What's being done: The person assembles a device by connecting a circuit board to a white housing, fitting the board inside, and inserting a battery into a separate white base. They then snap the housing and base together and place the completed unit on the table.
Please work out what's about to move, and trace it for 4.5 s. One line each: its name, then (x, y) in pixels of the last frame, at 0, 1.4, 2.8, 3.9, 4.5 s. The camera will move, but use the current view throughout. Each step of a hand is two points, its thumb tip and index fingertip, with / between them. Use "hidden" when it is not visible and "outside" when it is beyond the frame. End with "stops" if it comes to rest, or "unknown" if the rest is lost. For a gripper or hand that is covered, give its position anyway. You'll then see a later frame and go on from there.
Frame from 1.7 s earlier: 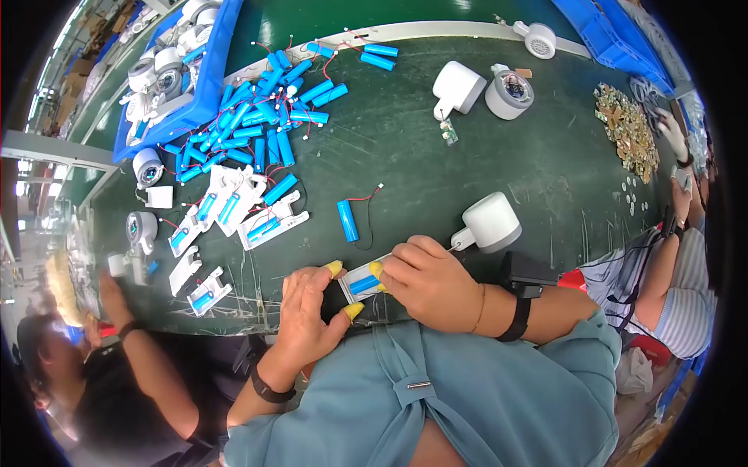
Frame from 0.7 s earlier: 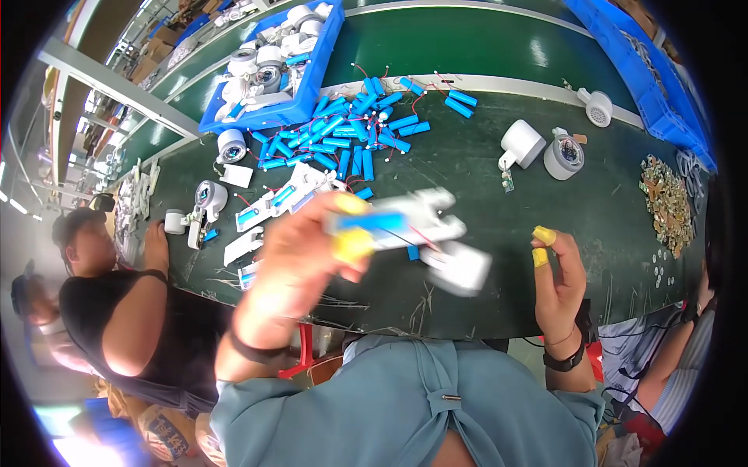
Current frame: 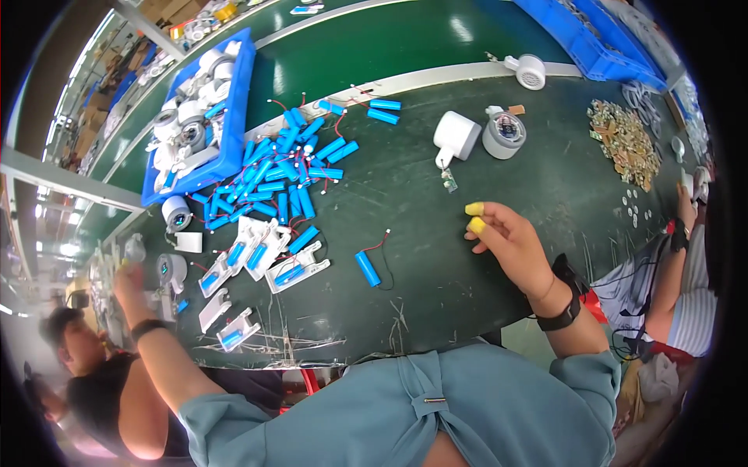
white base with blue battery: (294, 271) (299, 274) (383, 280) (425, 314) (401, 314)
white round housing with circuit board: (456, 134) (427, 203) (426, 219) (429, 218) (434, 219)
blue battery with wires: (368, 269) (359, 241) (350, 196) stops
left hand: (121, 263)/(122, 259) (291, 295)/(286, 273) (395, 302)/(403, 288) (406, 304)/(418, 285) (407, 298)/(410, 285)
right hand: (479, 223)/(469, 209) (379, 247)/(363, 250) (431, 291)/(419, 295) (426, 294)/(435, 291) (419, 304)/(431, 298)

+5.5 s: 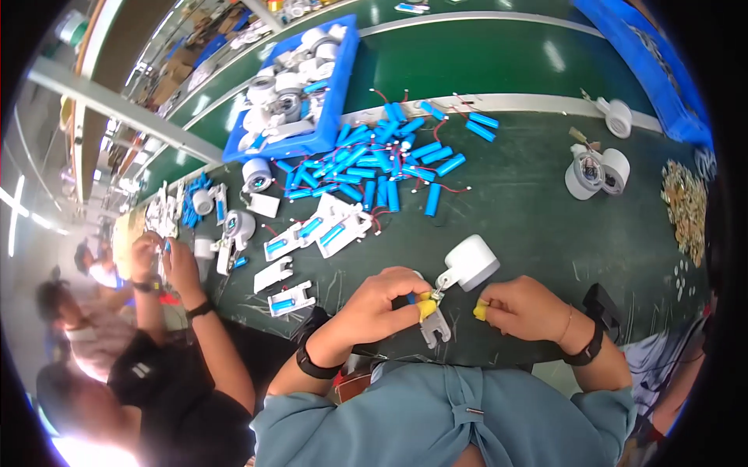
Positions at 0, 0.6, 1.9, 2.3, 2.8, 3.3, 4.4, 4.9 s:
white base with blue battery: (430, 319) (197, 201) hidden hidden hidden hidden hidden hidden
white round housing with circuit board: (471, 262) (216, 179) hidden hidden hidden hidden hidden hidden
white round housing with circuit board: (584, 175) (584, 175) (538, 219) (535, 220) (532, 227) (519, 253) stops
white base with blue battery: (341, 232) (341, 232) (401, 282) (416, 285) (437, 300) (459, 304) (450, 304) (451, 311)
left hand: (418, 311)/(425, 297) (190, 186)/(197, 188) (384, 278)/(381, 255) (401, 277)/(409, 265) (432, 295)/(446, 283) (455, 306)/(467, 295) (456, 307)/(464, 292) (452, 313)/(460, 301)
right hand: (487, 316)/(487, 312) (494, 305)/(486, 302) (545, 284)/(535, 269) (535, 279)/(522, 285) (524, 295)/(516, 298) (484, 304)/(480, 321) (480, 309)/(478, 327) (478, 313)/(477, 323)

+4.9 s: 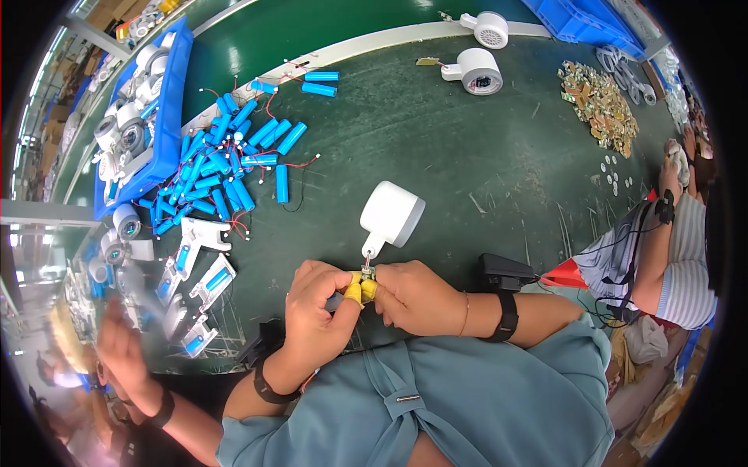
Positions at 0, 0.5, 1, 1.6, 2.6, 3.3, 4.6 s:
white round housing with circuit board: (392, 214) (402, 211) (401, 222) (394, 224) (97, 273) (89, 277) hidden
white base with blue battery: (339, 300) (329, 287) (327, 292) (320, 291) (109, 294) hidden hidden
bunch of white bases with batteries: (193, 301) (193, 301) (193, 301) (193, 301) (193, 301) (200, 301) (369, 118)
left hand: (348, 295)/(350, 282) (346, 285)/(350, 266) (337, 288)/(344, 279) (324, 289)/(331, 278) (89, 282)/(94, 283) (220, 334)/(193, 311) (167, 250)/(155, 248)
right hand: (378, 285)/(382, 296) (371, 288)/(374, 296) (365, 299)/(353, 313) (357, 314)/(351, 324) (384, 292)/(369, 298) (251, 309)/(230, 294) (372, 191)/(347, 173)

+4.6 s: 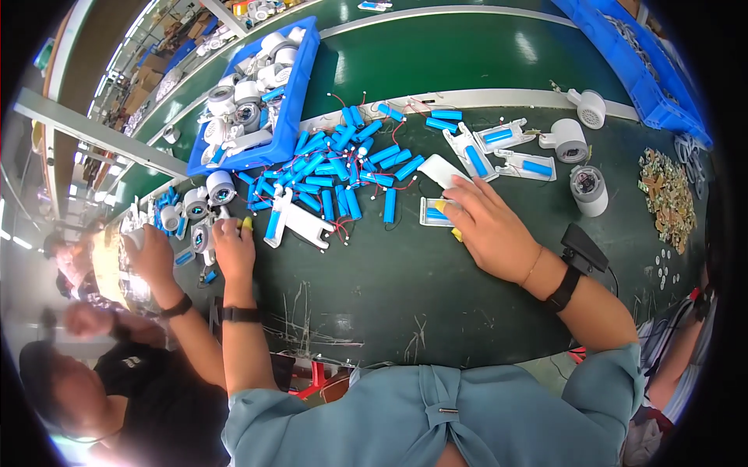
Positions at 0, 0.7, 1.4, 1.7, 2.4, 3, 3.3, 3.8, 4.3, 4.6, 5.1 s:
white round housing with circuit board: (588, 189) (588, 189) (571, 193) (595, 225) (475, 278) (475, 277) (474, 276) (474, 277) (484, 272) stops
white base with blue battery: (277, 219) (275, 215) (269, 220) (268, 234) (341, 275) (337, 283) (337, 283) (337, 285) (419, 328) stops
left hand: (249, 225)/(238, 220) (256, 194)/(255, 192) (251, 206)/(253, 199) (249, 234)/(247, 221) (325, 305)/(335, 290) (293, 308)/(310, 291) (289, 304)/(309, 288) (310, 294)/(313, 277) (414, 310)/(424, 305) (417, 314)/(427, 301) (419, 323)/(425, 310)
right hand: (464, 233)/(448, 212) (464, 285)/(454, 265) (601, 197)/(603, 192) (588, 281)/(581, 284) (444, 329)/(436, 321) (446, 329)/(439, 319) (445, 328)/(439, 321) (447, 330)/(439, 322) (451, 321)/(437, 316) (454, 319)/(440, 314) (448, 324)/(440, 319)

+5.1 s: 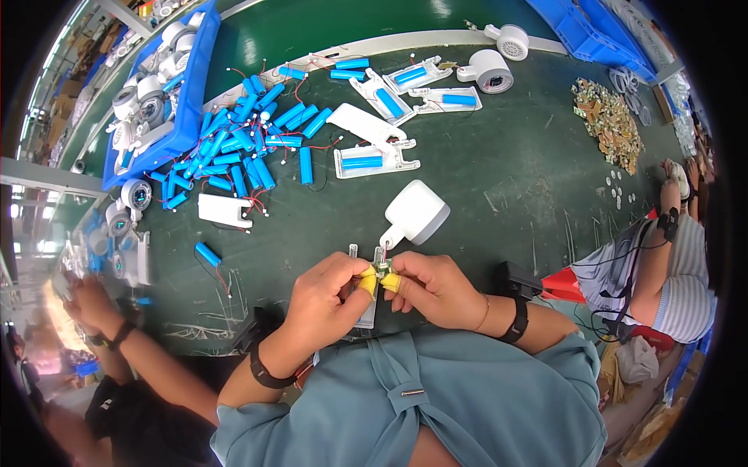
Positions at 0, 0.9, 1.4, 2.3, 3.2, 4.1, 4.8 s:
white round housing with circuit board: (417, 211) (419, 209) (415, 210) (395, 218) (166, 224) (112, 219) hidden
white base with blue battery: (365, 294) (380, 299) (369, 294) (358, 292) (146, 269) hidden hidden
left hand: (364, 289)/(366, 273) (375, 290)/(375, 275) (358, 284)/(363, 265) (341, 282)/(342, 265) (109, 250)/(123, 254) (200, 269)/(204, 253) (215, 240)/(215, 210)
right hand: (396, 283)/(386, 280) (395, 278)/(391, 270) (384, 287)/(385, 272) (378, 301)/(381, 292) (395, 291)/(392, 285) (393, 295)/(390, 287) (492, 118)/(491, 98)

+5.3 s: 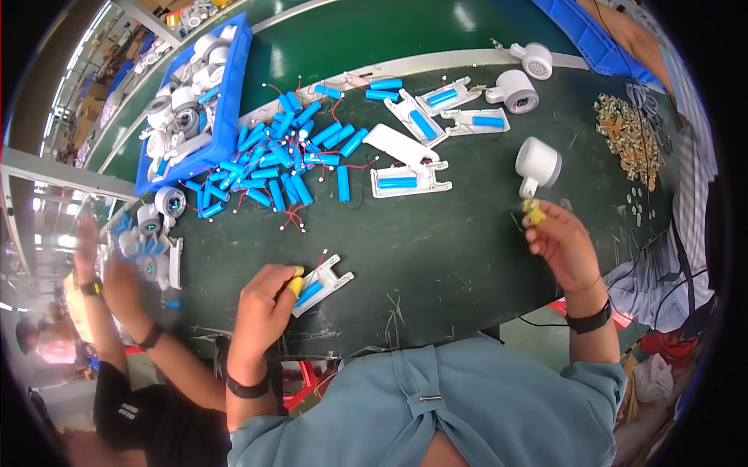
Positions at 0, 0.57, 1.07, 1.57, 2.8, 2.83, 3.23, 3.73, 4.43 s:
white base with blue battery: (318, 287) (337, 288) (363, 318) (385, 297) (391, 304) (390, 305) (389, 312) (390, 309) (392, 305)
white round housing with circuit board: (538, 161) (459, 229) (454, 232) (456, 229) (455, 230) stops
left hand: (290, 288)/(298, 273) (327, 270)/(332, 261) (350, 290)/(351, 283) (377, 284)/(389, 269) (386, 291)/(395, 279) (386, 292)/(394, 279) (390, 289)/(391, 279) (392, 288)/(396, 277) (393, 291)/(400, 283)
right hand: (543, 214)/(531, 205) (422, 292)/(408, 282) (400, 293)/(396, 300) (413, 297)/(403, 298) (418, 290)/(411, 287) (418, 290)/(411, 286) (421, 287)/(415, 278) (422, 288)/(415, 278) (421, 289)/(421, 275)

